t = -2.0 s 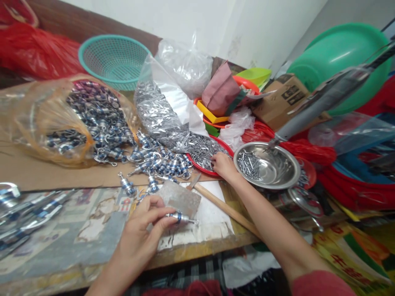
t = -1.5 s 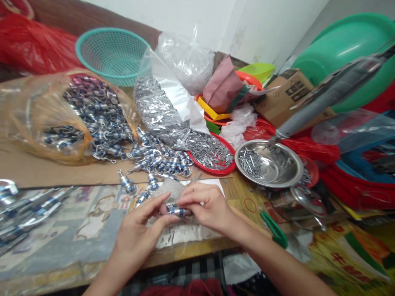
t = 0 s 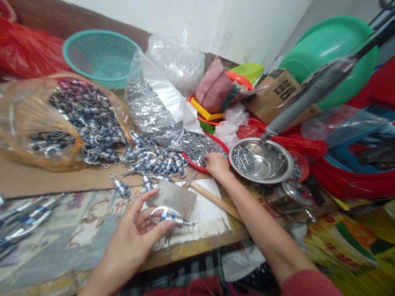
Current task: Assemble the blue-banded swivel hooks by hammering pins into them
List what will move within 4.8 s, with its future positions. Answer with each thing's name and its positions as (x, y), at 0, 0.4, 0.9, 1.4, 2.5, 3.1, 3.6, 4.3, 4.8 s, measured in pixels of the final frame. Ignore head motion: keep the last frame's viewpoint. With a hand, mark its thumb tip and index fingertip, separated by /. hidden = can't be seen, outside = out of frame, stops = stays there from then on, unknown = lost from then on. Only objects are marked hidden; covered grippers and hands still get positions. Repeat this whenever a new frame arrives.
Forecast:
wooden-handled hammer: (219, 203) (219, 203) (219, 203) (215, 198) (232, 214) stops
blue-banded swivel hook: hidden hidden hidden hidden hidden (122, 171) (164, 206) (167, 206) (167, 206)
right hand: (208, 162)/(202, 159) (191, 175)/(188, 178) (161, 208)/(157, 207) (212, 203)/(209, 196) (211, 172)/(208, 167) (209, 152)/(208, 150) (205, 156)/(206, 150) (172, 197)/(166, 176) (174, 216)/(170, 201)

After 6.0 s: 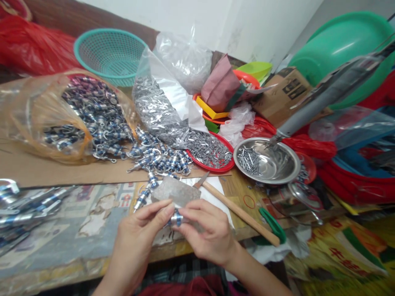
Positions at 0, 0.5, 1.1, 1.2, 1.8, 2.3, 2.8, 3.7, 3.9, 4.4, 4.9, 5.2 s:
wooden-handled hammer: (237, 210) (237, 210) (237, 210) (237, 210) (237, 210) (222, 200) (189, 191) (226, 226) (224, 195) (234, 212) stops
blue-banded swivel hook: hidden hidden hidden hidden hidden hidden hidden hidden hidden (179, 212) (177, 211) (172, 208)
left hand: (173, 210)/(171, 201) (178, 211)/(159, 186) (176, 210)/(156, 186) (176, 210)/(155, 186) (176, 211)/(156, 186) (176, 212)/(156, 185) (177, 213)/(154, 188) (177, 213)/(154, 186) (175, 212)/(165, 194) (172, 211)/(176, 210) (172, 209)/(173, 197) (171, 209)/(175, 198)
right hand: (180, 224)/(175, 216) (216, 158)/(212, 157) (195, 179)/(191, 180) (185, 197)/(181, 201) (197, 206)/(181, 201) (210, 201)/(212, 193) (170, 208)/(173, 184) (212, 214)/(194, 197) (215, 194)/(209, 181) (214, 159)/(209, 156) (192, 184)/(186, 186) (179, 204)/(175, 199)

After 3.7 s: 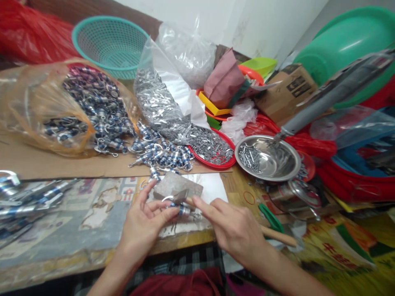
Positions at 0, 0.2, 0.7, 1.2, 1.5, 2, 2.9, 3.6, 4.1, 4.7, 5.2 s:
wooden-handled hammer: (231, 220) (227, 190) (237, 207) (237, 207) (237, 207) (237, 207) (237, 207) (237, 207) (237, 207) (229, 204) (231, 214)
blue-banded swivel hook: hidden hidden (182, 205) (179, 203) (174, 201) (179, 205) (175, 208) (182, 210) (177, 208) (182, 210) (182, 210)
left hand: (180, 208)/(156, 181) (178, 206)/(167, 189) (175, 205)/(178, 205) (175, 204)/(176, 191) (174, 204)/(178, 193) (174, 203)/(176, 207) (178, 212)/(173, 194) (180, 208)/(161, 183) stops
right hand: (214, 209)/(197, 192) (216, 190)/(211, 177) (215, 156)/(210, 153) (195, 180)/(189, 181) (183, 198)/(178, 193) (195, 215)/(180, 211) (187, 212)/(180, 207) (211, 157)/(207, 154) (189, 205)/(180, 208) (213, 196)/(211, 187) (214, 213)/(196, 193)

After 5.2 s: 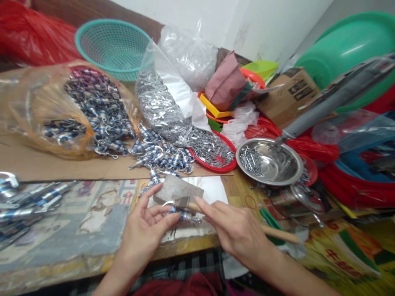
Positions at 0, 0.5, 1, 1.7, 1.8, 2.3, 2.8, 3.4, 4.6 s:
wooden-handled hammer: (233, 222) (229, 200) (233, 206) stops
left hand: (181, 212)/(161, 184) (179, 212)/(177, 211) (177, 208)/(182, 205) (173, 210)/(180, 205) (172, 206)/(175, 205) (175, 207)/(177, 208) (178, 208)/(179, 205) (185, 210)/(166, 189) (180, 216)/(160, 202)
right hand: (215, 218)/(196, 197) (212, 183)/(207, 176) (219, 159)/(213, 152) (183, 214)/(182, 204) (186, 223)/(182, 210) (196, 214)/(183, 208) (190, 224)/(181, 216) (220, 161)/(213, 157) (201, 186)/(194, 182)

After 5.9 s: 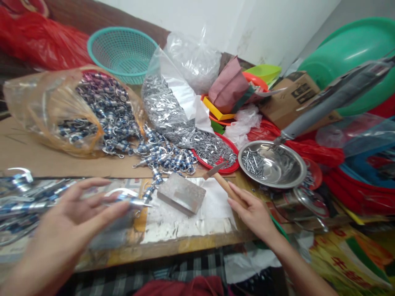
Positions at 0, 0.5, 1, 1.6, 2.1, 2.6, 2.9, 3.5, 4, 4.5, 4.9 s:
blue-banded swivel hook: hidden hidden (171, 169) (167, 184) (177, 191) (180, 193) (179, 191) (180, 192) (180, 199) (182, 204) (180, 205)
right hand: (229, 201)/(225, 185) (179, 213)/(182, 183) (178, 208)/(182, 183) (216, 157)/(214, 150) (210, 158)/(209, 151) (213, 154)/(211, 154) (188, 181)/(179, 176) (191, 190)/(183, 185) (191, 199)/(186, 195) (194, 216)/(182, 211) (186, 213)/(179, 209)

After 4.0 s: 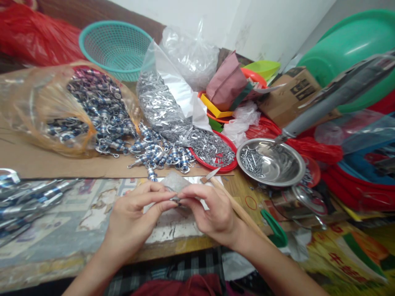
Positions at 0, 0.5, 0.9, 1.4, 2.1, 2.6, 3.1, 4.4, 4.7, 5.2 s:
wooden-handled hammer: (241, 212) (241, 212) (241, 212) (241, 212) (241, 212) (233, 206) (231, 226) (237, 219) stops
blue-banded swivel hook: (176, 200) (177, 205) (176, 206) (179, 212) (179, 212) (179, 211) (180, 214) hidden hidden hidden
blue-banded swivel hook: hidden hidden hidden hidden hidden hidden hidden (176, 201) (176, 207) (183, 210)
left hand: (172, 201)/(179, 197) (173, 199)/(173, 201) (178, 206)/(167, 184) (182, 206)/(168, 184) (178, 208)/(162, 179) (178, 208)/(161, 180) (179, 209)/(161, 179) (175, 205)/(176, 190) (175, 209)/(183, 203) (177, 207)/(179, 212)
right hand: (187, 200)/(181, 195) (190, 217)/(177, 212) (182, 214)/(175, 210) (219, 161)/(216, 152) (172, 202)/(168, 202) (225, 199)/(224, 190) (219, 224)/(204, 202) (183, 197)/(176, 196) (182, 208)/(177, 205) (196, 222)/(182, 219)

